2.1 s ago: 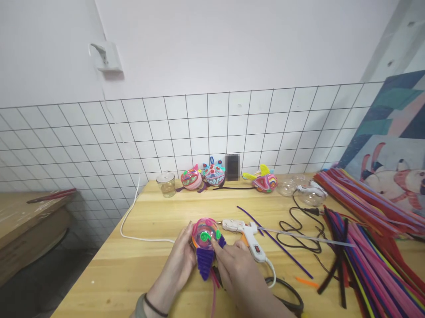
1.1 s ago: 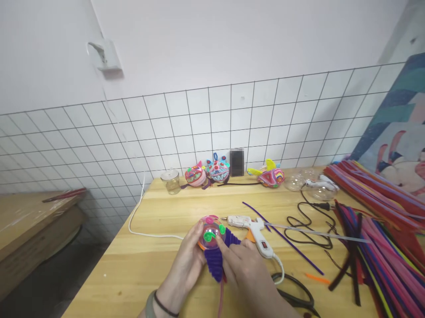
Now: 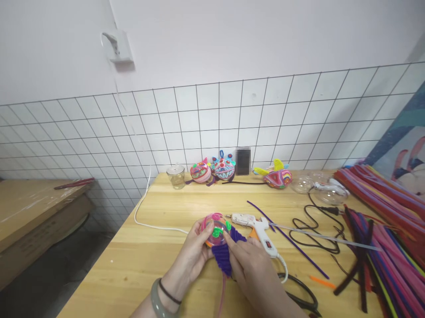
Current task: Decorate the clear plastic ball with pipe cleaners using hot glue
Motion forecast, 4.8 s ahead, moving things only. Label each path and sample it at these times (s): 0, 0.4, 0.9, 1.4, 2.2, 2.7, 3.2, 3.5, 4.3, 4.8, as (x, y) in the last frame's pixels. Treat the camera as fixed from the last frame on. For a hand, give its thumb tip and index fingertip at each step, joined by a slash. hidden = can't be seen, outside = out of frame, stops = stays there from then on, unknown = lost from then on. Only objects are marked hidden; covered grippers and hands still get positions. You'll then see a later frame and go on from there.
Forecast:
left hand: (215, 223)/(214, 219) (214, 222)/(214, 219) (213, 220)/(214, 220) (214, 221)/(214, 221) (213, 220)/(216, 221) (223, 236)/(220, 219) (221, 233)/(218, 219) (221, 233)/(219, 219) (221, 234)/(219, 219) (218, 229)/(219, 218)

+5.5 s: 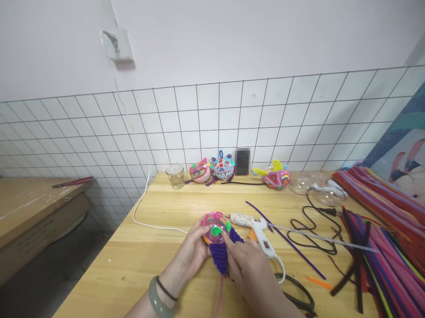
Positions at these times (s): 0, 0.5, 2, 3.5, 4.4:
left hand: (212, 226)/(215, 216) (206, 217)/(217, 217) (194, 212)/(214, 213) (195, 212)/(214, 212) (191, 215)/(216, 209)

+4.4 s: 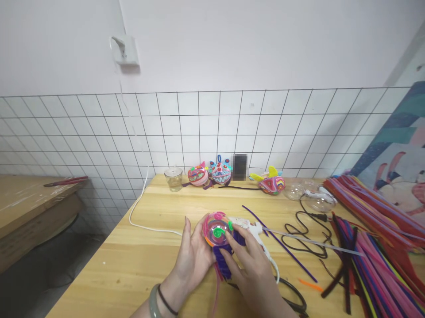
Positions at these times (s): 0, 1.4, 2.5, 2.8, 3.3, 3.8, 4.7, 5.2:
clear plastic ball with purple fins: (216, 231) (221, 228) (217, 233) (217, 233) (216, 234) (215, 236) (214, 236) (206, 230)
green pipe cleaner: (218, 233) (234, 234) (219, 235) (218, 235) (216, 238) (215, 239) (214, 240) (230, 239)
left hand: (190, 217)/(214, 212) (195, 214)/(217, 215) (216, 233)/(214, 222) (213, 230)/(214, 221) (214, 234)/(215, 221) (215, 237)/(215, 222) (213, 240)/(212, 222) (206, 232)/(205, 215)
right hand: (228, 249)/(224, 234) (236, 241)/(230, 227) (230, 249)/(223, 236) (230, 249)/(223, 237) (229, 250)/(220, 238) (228, 251)/(219, 240) (226, 252)/(218, 241) (238, 244)/(239, 221)

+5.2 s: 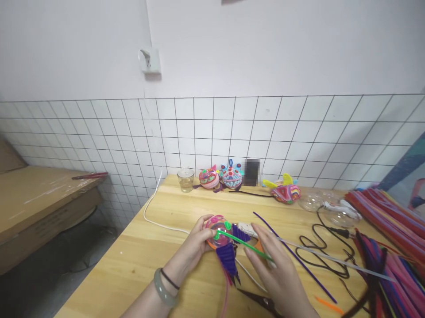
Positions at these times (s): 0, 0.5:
clear plastic ball with purple fins: (218, 232) (209, 221)
green pipe cleaner: (242, 243) (231, 220)
left hand: (218, 233)/(216, 217) (206, 221)/(205, 207)
right hand: (250, 249)/(251, 227) (292, 236)/(291, 221)

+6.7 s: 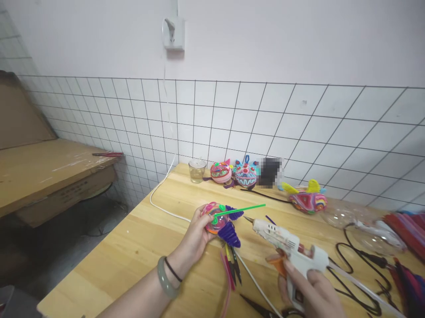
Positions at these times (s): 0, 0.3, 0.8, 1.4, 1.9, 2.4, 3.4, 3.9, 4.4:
clear plastic ball with purple fins: (215, 219) (214, 217) (225, 226) (230, 230) (231, 232) (230, 233) (238, 237) stops
green pipe cleaner: (236, 210) (233, 206) (256, 232) (240, 242) (237, 243) (235, 242) (237, 239) (241, 238) (239, 242)
white hot glue gun: (294, 254) (285, 252) (287, 255) stops
left hand: (216, 216)/(214, 206) (213, 214)/(210, 206) (228, 231)/(223, 211) (235, 236)/(226, 213) (234, 235)/(226, 216) (234, 234)/(225, 216) (231, 227)/(234, 220) (234, 228)/(231, 224) (234, 228)/(236, 219)
right hand: (282, 260)/(293, 302) (274, 250)/(281, 267) (297, 254)/(298, 254) (258, 276)/(246, 253) (252, 275)/(239, 251) (248, 274)/(235, 250) (253, 272)/(239, 250) (259, 271)/(245, 248) (263, 272)/(246, 251)

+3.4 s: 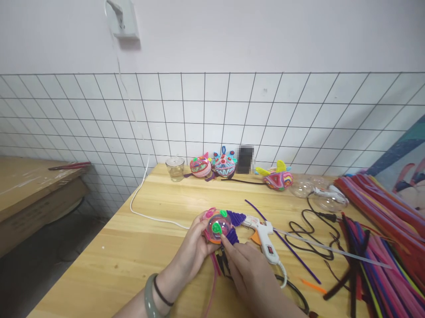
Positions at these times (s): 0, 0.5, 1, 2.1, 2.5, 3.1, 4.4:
green pipe cleaner: (217, 229) (220, 227) (218, 231) (221, 236) stops
left hand: (209, 219)/(213, 212) (212, 219)/(210, 216) (212, 219)/(214, 210) (219, 230)/(214, 220) (216, 231)/(212, 220) (217, 231)/(212, 220) (216, 232)/(215, 215)
right hand: (233, 255)/(219, 239) (237, 253)/(224, 235) (240, 254)/(224, 238) stops

